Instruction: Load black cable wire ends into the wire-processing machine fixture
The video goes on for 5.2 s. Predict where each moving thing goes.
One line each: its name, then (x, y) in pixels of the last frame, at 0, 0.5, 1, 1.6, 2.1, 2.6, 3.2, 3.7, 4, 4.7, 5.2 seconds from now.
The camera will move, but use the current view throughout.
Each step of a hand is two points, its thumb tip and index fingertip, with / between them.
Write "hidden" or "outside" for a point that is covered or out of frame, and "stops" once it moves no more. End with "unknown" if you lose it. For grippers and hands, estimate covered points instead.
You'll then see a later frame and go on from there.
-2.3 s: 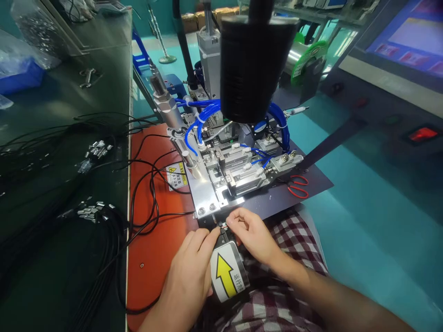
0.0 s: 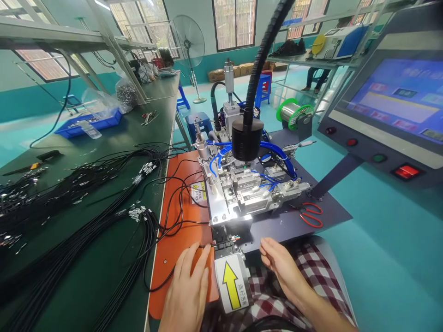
black cable: (159, 287) (164, 246) (179, 238) stops
black cable: hidden hidden (114, 301) (162, 291) (187, 272) (201, 285) (165, 300) (169, 291) (169, 291) (171, 294) (171, 296)
left hand: (204, 273)/(210, 249) (197, 227)/(208, 218) (120, 309)/(129, 298) (151, 268)/(166, 254) (168, 263)/(166, 269) (207, 290)/(209, 261) (239, 261)/(242, 255) (244, 256)/(248, 250) (244, 256)/(248, 248) (243, 254)/(244, 255) (245, 253)/(243, 265)
right hand: (260, 239)/(267, 255) (270, 253)/(273, 266) (282, 249)/(286, 259) (220, 324)/(216, 305) (230, 315)/(210, 312) (225, 264)/(220, 273) (244, 265)/(242, 257) (248, 246)/(250, 254) (247, 247)/(250, 258) (242, 260)/(248, 269) (244, 251)/(250, 262)

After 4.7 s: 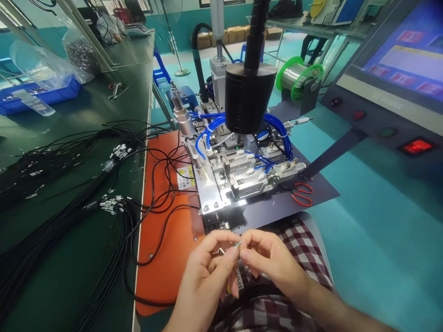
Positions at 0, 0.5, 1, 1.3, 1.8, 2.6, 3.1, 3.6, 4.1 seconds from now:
black cable: (151, 303) (152, 307) (154, 305) (153, 305) (152, 305) (153, 306) (150, 301) (150, 291) (151, 289)
left hand: (238, 245)/(238, 244) (239, 244)/(237, 256) (238, 244)/(237, 254) (237, 246)/(236, 256) (244, 253)/(242, 263) (237, 247)/(234, 253) (232, 246)/(234, 249) (214, 241)/(226, 230) (210, 241)/(224, 228)
right hand: (236, 253)/(243, 259) (239, 243)/(245, 252) (241, 245)/(246, 255) (240, 243)/(245, 256) (240, 243)/(247, 252) (236, 239)/(243, 251) (235, 234)/(244, 246) (229, 219)/(237, 229) (228, 218)/(236, 228)

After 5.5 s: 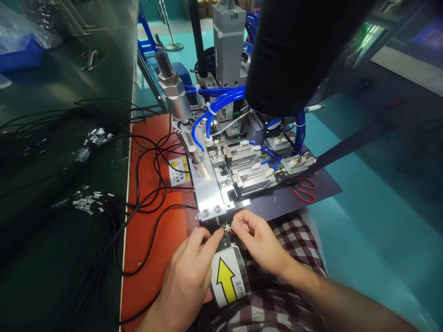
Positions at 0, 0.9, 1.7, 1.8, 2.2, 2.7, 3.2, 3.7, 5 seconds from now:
black cable: (137, 314) (139, 312) (139, 311) (140, 311) (140, 312) (140, 312) (142, 310) (148, 303) (224, 229)
right hand: (232, 222)/(236, 231) (234, 222)/(237, 232) (232, 223)/(236, 232) (232, 222)/(236, 232) (233, 222)/(236, 232) (233, 223)/(236, 233) (236, 225)/(236, 233) (232, 222)/(236, 232) (235, 231)/(235, 241)

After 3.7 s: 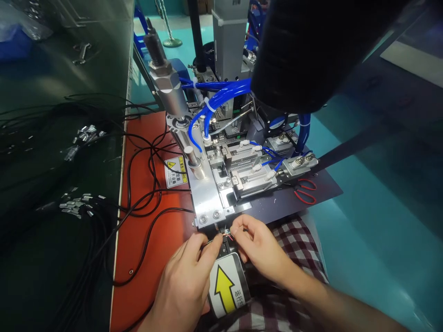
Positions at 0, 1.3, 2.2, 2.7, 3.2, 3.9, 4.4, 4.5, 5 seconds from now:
black cable: (138, 320) (222, 234) (210, 239) (210, 238) (210, 238) (211, 237) (209, 239) (207, 241) (144, 316)
left hand: (198, 259)/(220, 237) (201, 257)/(220, 238) (197, 258)/(220, 237) (198, 256)/(221, 237) (207, 254)/(222, 237) (207, 254)/(222, 237) (197, 264)/(218, 236) (198, 267)/(218, 236) (205, 256)/(222, 238)
right hand: (231, 227)/(235, 238) (234, 237)/(234, 247) (229, 227)/(231, 236) (228, 223)/(234, 235) (228, 223)/(232, 236) (228, 227)/(233, 238) (227, 223)/(231, 235) (227, 224)/(231, 235) (227, 224)/(234, 236)

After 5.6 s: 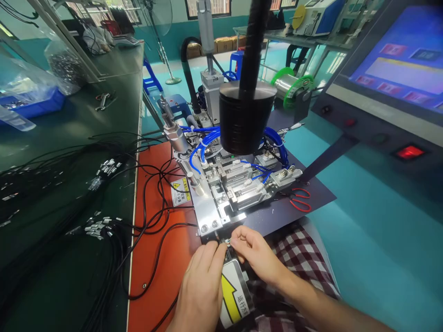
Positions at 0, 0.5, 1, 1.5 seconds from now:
black cable: (165, 315) (165, 316) (205, 257) (203, 257)
left hand: (211, 266)/(225, 246) (212, 263)/(227, 245) (198, 288)/(197, 257) (191, 290)/(196, 259)
right hand: (229, 237)/(235, 246) (228, 231)/(234, 245) (229, 232)/(235, 245) (236, 227)/(236, 245)

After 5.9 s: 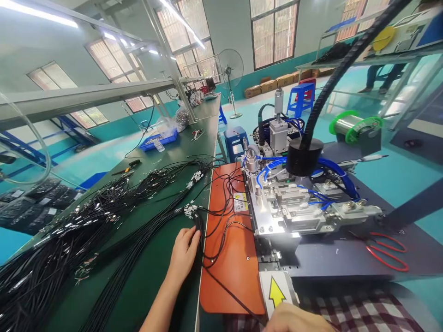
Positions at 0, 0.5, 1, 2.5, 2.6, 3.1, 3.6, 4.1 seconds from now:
black cable: (228, 292) (241, 300) (225, 296) (228, 287) (227, 288) (225, 291) (226, 289) (227, 288)
left hand: (198, 231)/(202, 229) (230, 275)/(231, 266) (292, 301)/(296, 284) (297, 283)/(291, 280) (296, 283)/(290, 289) (298, 285)/(290, 290) (293, 282)/(287, 292) (291, 278)/(286, 290)

